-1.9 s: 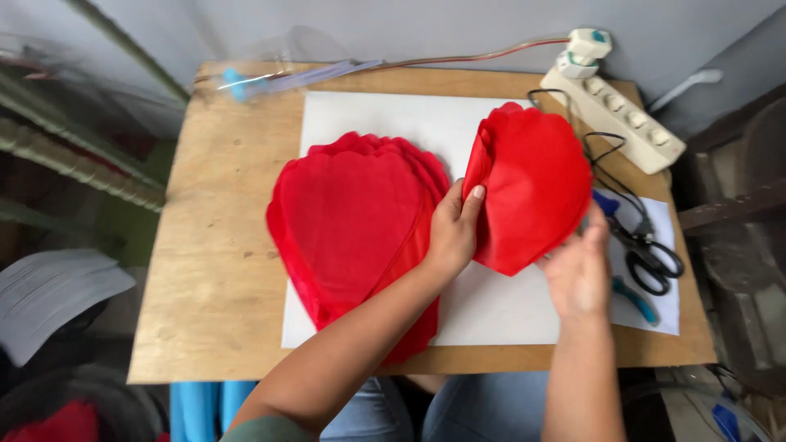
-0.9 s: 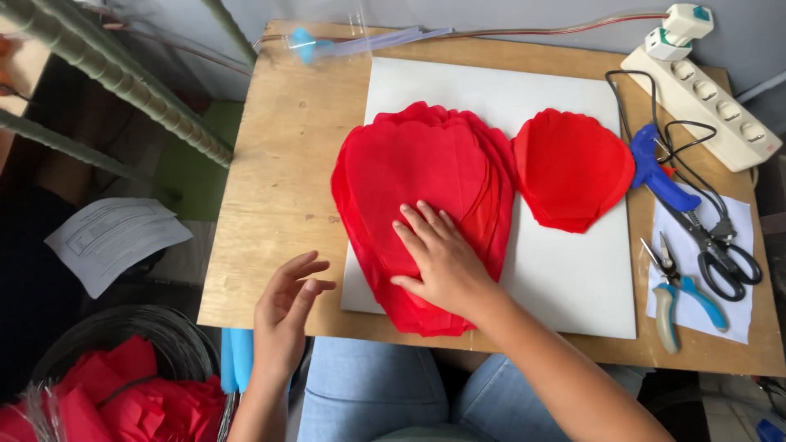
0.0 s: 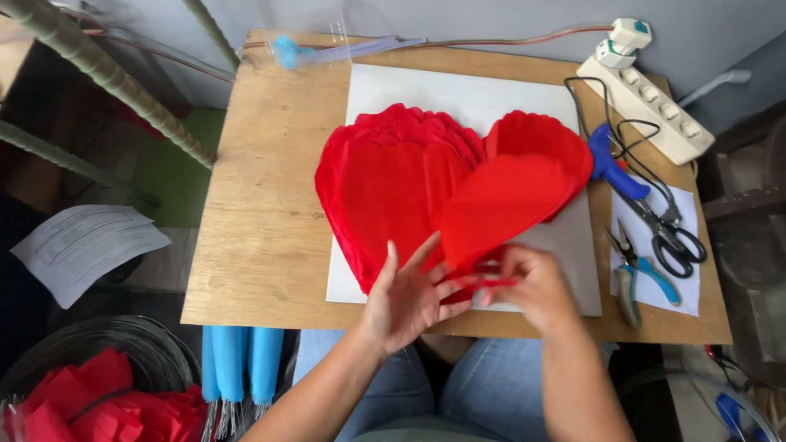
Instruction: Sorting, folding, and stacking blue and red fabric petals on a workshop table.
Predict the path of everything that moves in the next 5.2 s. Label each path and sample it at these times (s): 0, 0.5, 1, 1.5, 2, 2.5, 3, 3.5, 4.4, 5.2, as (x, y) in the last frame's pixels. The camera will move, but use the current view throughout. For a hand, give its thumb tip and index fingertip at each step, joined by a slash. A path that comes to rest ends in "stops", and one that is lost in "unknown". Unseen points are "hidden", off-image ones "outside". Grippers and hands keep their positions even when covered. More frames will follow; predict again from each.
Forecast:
pinkish-red scalloped fabric petal: (506, 203) (483, 249) (527, 255) (574, 262) (570, 330) (661, 208) (431, 248) (500, 281) (408, 259) (347, 260)
bright red creased fabric petal: (481, 233) (400, 253) (398, 276) (341, 264) (342, 262) (330, 247) (330, 247) (330, 247) (330, 247) (351, 195)
left hand: (394, 242)/(451, 234) (393, 274)/(464, 287) (338, 305)/(349, 287) (308, 284)/(310, 273) (296, 282)/(260, 249) (387, 284)/(372, 237) (393, 256)/(403, 250) (483, 324)/(515, 292) (373, 271)/(368, 255) (282, 270)/(250, 235)
right hand: (477, 297)/(503, 281) (539, 262)/(553, 270) (606, 277)/(600, 276) (652, 287)/(655, 292) (651, 338)/(638, 296) (740, 251)/(728, 236) (555, 304)/(521, 304) (509, 298)/(480, 244) (503, 297)/(488, 241) (397, 238)/(409, 226)

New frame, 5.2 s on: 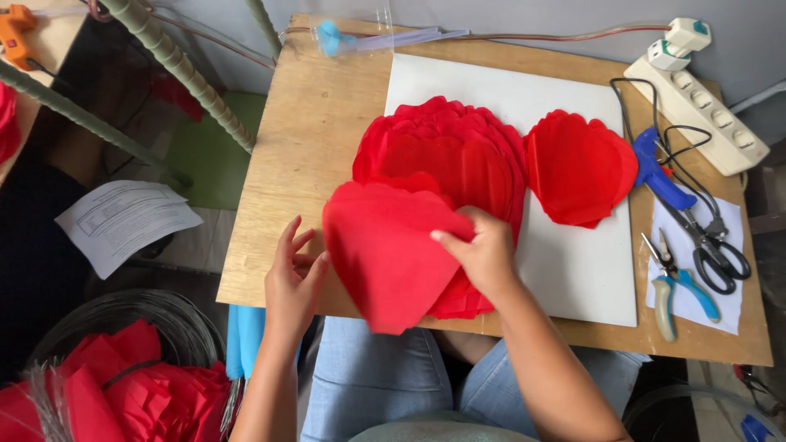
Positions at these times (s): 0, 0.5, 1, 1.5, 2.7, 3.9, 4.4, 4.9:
pinkish-red scalloped fabric petal: (395, 252) (475, 180) (478, 182) (478, 182) (478, 182) (469, 183) (470, 201) (500, 177)
left hand: (325, 257)/(295, 220) (347, 261)/(331, 225) (408, 284)/(405, 264) (408, 286)/(420, 255) (406, 289)/(429, 261) (410, 289)/(403, 255) (409, 291)/(425, 264) (413, 291)/(430, 261)
right hand: (439, 234)/(452, 222) (508, 169)/(525, 149) (460, 260)/(458, 244) (469, 242)/(470, 243) (443, 257)/(443, 259) (505, 231)/(491, 238) (458, 279)/(456, 251) (554, 212)/(549, 203)

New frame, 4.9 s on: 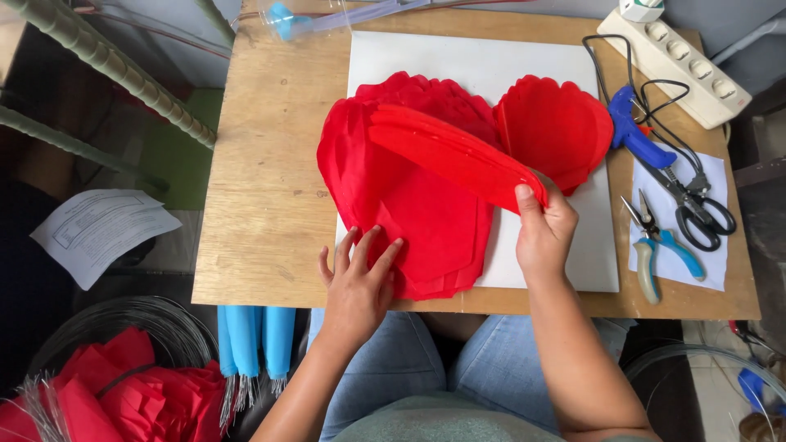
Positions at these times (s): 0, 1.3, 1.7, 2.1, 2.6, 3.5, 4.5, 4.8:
stack of small red petals: (555, 130) (555, 130) (555, 130) (555, 130) (555, 130) (488, 134) (476, 128) (474, 127)
stack of large red petals: (411, 187) (411, 187) (400, 180) (366, 180) (271, 207) (259, 196) stops
pinkish-red scalloped fabric petal: (461, 150) (420, 206) (408, 191) (375, 188) (284, 224) (268, 216) stops
left hand: (385, 275)/(400, 243) (388, 214)/(317, 165) (383, 185)/(293, 134) (327, 188)/(264, 164) (241, 209)/(167, 151) (424, 194)/(421, 145) (455, 131)/(452, 125) (446, 149)/(446, 134)
right hand: (519, 182)/(514, 172) (480, 249)/(485, 219) (428, 224)/(463, 192) (407, 206)/(410, 186) (395, 238)/(395, 209) (476, 174)/(465, 163) (473, 161)/(474, 161) (476, 148)/(474, 147)

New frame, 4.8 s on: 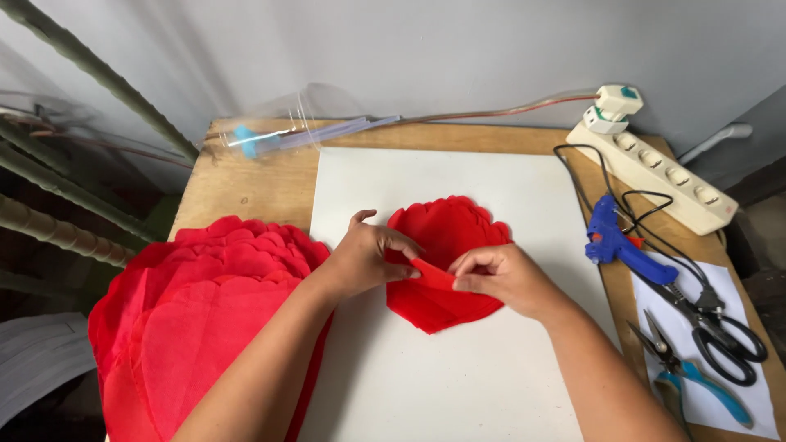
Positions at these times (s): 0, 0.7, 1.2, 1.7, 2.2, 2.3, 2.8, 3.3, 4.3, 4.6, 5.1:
stack of small red petals: (447, 262) (452, 266) (455, 250) stops
left hand: (418, 283)/(417, 264) (423, 292)/(437, 289) (434, 274)/(442, 264) (436, 270)/(445, 260) (437, 266)/(449, 244) (435, 265)/(448, 241) (443, 277)/(449, 249) (440, 264)/(451, 244) (434, 263)/(453, 232) (431, 262)/(452, 236) (437, 265)/(450, 245)
right hand: (452, 279)/(451, 277) (475, 256)/(489, 236) (481, 279)/(494, 263) (480, 293)/(478, 291) (470, 315)/(465, 293) (469, 321)/(462, 296) (481, 267)/(481, 268) (465, 296)/(468, 274) (469, 313)/(474, 304) (470, 294)/(470, 293) (470, 285)/(480, 285)

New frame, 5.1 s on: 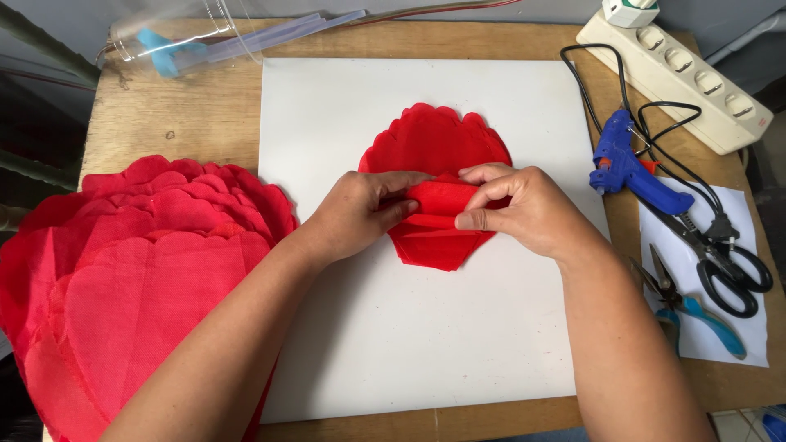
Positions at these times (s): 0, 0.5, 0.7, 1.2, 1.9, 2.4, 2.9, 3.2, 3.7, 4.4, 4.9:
stack of small red petals: (436, 185) (436, 187) (436, 186) (436, 187) (431, 186) (436, 196) (438, 198) (437, 199) (439, 194) (435, 197) (445, 206)
left hand: (414, 206)/(430, 181) (415, 210)/(431, 187) (413, 210)/(430, 186) (410, 202)/(430, 175) (395, 174)/(420, 150) (411, 192)/(434, 175) (427, 204)/(436, 196) (422, 198)/(431, 191) (416, 188)/(432, 185) (415, 210)/(430, 188) (378, 215)/(419, 216)
right hand: (454, 229)/(467, 226) (449, 221)/(451, 193) (446, 247)/(437, 204) (443, 209)/(463, 187) (448, 202)/(450, 211) (463, 174)/(465, 175) (458, 175)/(466, 183) (453, 211)/(447, 193) (426, 288)/(452, 257) (447, 215)/(454, 196) (538, 140)/(542, 168)

